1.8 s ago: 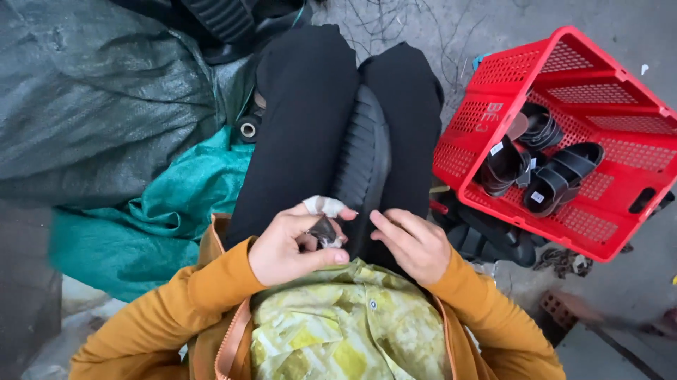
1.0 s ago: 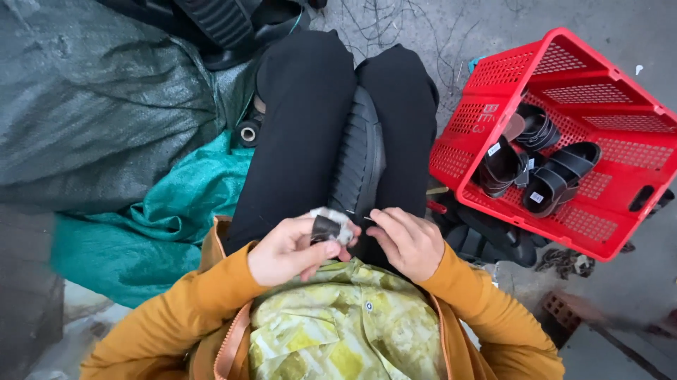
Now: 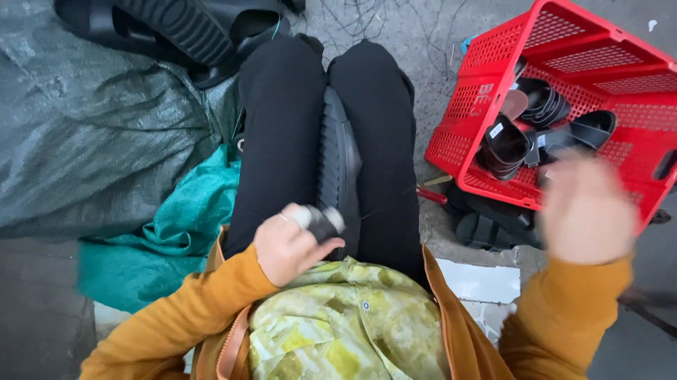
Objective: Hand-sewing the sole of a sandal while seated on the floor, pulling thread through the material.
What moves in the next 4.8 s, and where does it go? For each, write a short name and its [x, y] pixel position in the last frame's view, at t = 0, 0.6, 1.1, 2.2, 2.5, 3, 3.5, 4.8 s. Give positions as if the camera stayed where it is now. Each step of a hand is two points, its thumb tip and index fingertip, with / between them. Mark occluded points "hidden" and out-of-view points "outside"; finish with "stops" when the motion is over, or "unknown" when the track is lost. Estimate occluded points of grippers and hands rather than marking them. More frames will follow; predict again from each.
stitching awl: [386, 230] [375, 230] [379, 212] [351, 212] [364, 215] [374, 226] [374, 224] [380, 208]
black sewing thread: [372, 213] [339, 168] [274, 178] [323, 206] [329, 211] [346, 228] [347, 224] [271, 174]
left hand: [343, 246]/[312, 233] [305, 90]/[316, 127] [345, 226]/[330, 180] [336, 224]/[322, 200] [336, 224]/[329, 200] [341, 245]/[341, 242] [340, 249]/[323, 253] [343, 221]/[332, 177]
right hand: [568, 173]/[554, 165] [367, 222]/[354, 221] [382, 220]/[354, 203] [354, 221]/[348, 203] [361, 224]/[352, 207] [380, 237]/[369, 226] [385, 232]/[371, 221] [385, 217]/[354, 200]

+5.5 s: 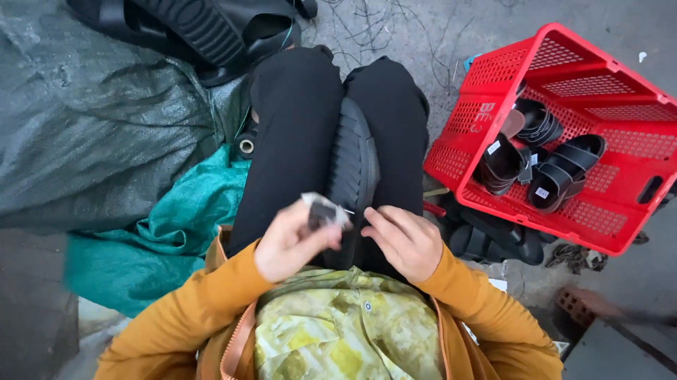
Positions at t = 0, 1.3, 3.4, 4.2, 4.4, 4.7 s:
stitching awl: [370, 217] [386, 219] [392, 238] [397, 217] [398, 214] [403, 216]
black sewing thread: [345, 214] hidden hidden [299, 158] [293, 176] [307, 185]
left hand: [344, 231]/[346, 224] [358, 229]/[348, 186] [349, 229]/[333, 211] [368, 238]/[356, 175] [365, 232]/[350, 180] [358, 226]/[353, 177]
right hand: [368, 226]/[367, 207] [390, 230]/[370, 211] [392, 247]/[390, 212] [414, 224]/[391, 211] [400, 219]/[371, 206] [404, 221]/[375, 201]

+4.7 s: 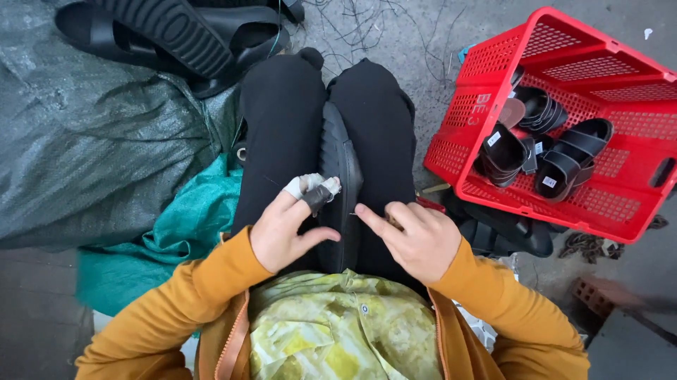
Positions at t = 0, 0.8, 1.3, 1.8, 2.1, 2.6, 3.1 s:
stitching awl: [387, 218] [372, 215] [385, 224] [380, 226] [387, 235] [398, 249] [388, 211]
black sewing thread: [290, 193] [330, 211] [356, 223] [353, 225] [356, 224] [362, 222] hidden
left hand: [344, 230]/[335, 182] [330, 219]/[323, 201] [347, 245]/[337, 250] [344, 239]/[341, 240] [345, 245]/[339, 243] [331, 174]/[348, 196] [298, 172]/[311, 141]
right hand: [388, 224]/[358, 205] [365, 222]/[353, 206] [393, 233]/[379, 222] [389, 233]/[375, 222] [469, 253]/[471, 233] [379, 239]/[369, 235] [395, 212]/[360, 205]

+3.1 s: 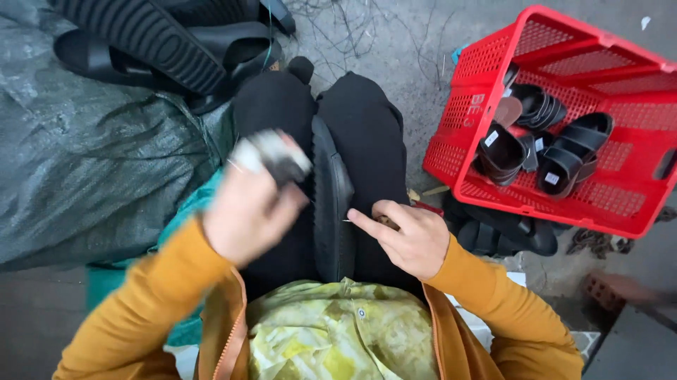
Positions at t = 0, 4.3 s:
right hand: [387, 221]/[352, 215] [424, 277]/[420, 245]

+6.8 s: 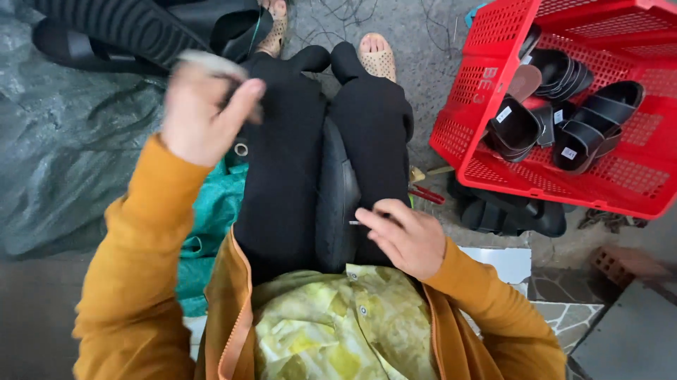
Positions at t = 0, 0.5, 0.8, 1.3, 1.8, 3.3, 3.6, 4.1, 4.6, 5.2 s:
stitching awl: [377, 222] [382, 222] [376, 221] [377, 222] [352, 217] [384, 250] [375, 231] [378, 215] [354, 211] [399, 220]
black sandal with ridged sole: [338, 195] [339, 194] [339, 192] [338, 191] [336, 182] [329, 194] [329, 194] [334, 189] [337, 177] [332, 173]
black sewing thread: [296, 158] [272, 186] [270, 185] [263, 182] hidden [344, 231] [317, 212] [262, 173] [324, 210] [365, 224]
left hand: [261, 88]/[267, 102] [343, 233]/[330, 188] [341, 231]/[332, 185] [342, 232]/[331, 188] [332, 234]/[310, 207] [327, 238]/[311, 225] [307, 98]/[317, 160] [339, 227]/[325, 188] [324, 255]/[321, 243] [342, 229]/[351, 219]
right hand: [372, 232]/[358, 212] [384, 226]/[352, 212] [381, 226]/[355, 209] [384, 228]/[351, 208] [354, 224]/[350, 211] [363, 246]/[353, 240] [356, 223]/[345, 222] [380, 220]/[350, 204] [352, 220]/[351, 204] [410, 231]/[376, 222]

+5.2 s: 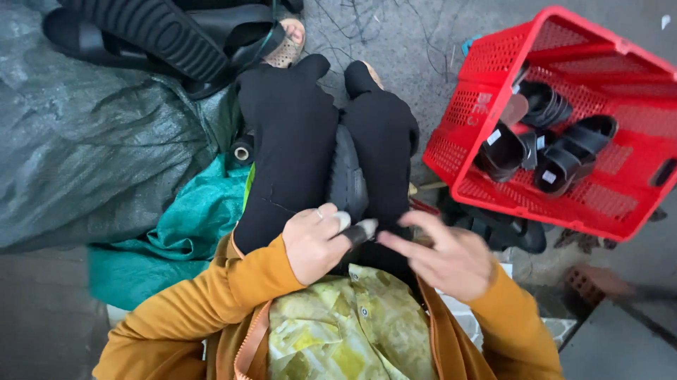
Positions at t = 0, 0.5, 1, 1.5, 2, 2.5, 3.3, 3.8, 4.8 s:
stitching awl: [408, 232] [399, 230] [391, 228] [391, 215] [387, 218] [366, 216] [377, 232] [404, 239] [365, 204]
black sewing thread: [377, 234] [344, 214] [312, 194] [280, 175] [308, 193] [337, 212] [361, 230] [368, 220] hidden
left hand: [356, 237]/[363, 229] [346, 238]/[327, 234] [327, 84]/[329, 130] [347, 227]/[338, 188] [346, 227]/[337, 191] [343, 247]/[327, 240] [346, 259]/[347, 248] [346, 218]/[353, 222] [356, 218]/[342, 180]
right hand: [417, 243]/[387, 233] [532, 226]/[508, 237] [375, 223]/[362, 219] [393, 220]/[366, 205] [392, 222]/[362, 207] [363, 224]/[365, 206] [396, 239]/[382, 229] [383, 234]/[377, 224] [368, 209]/[364, 204]

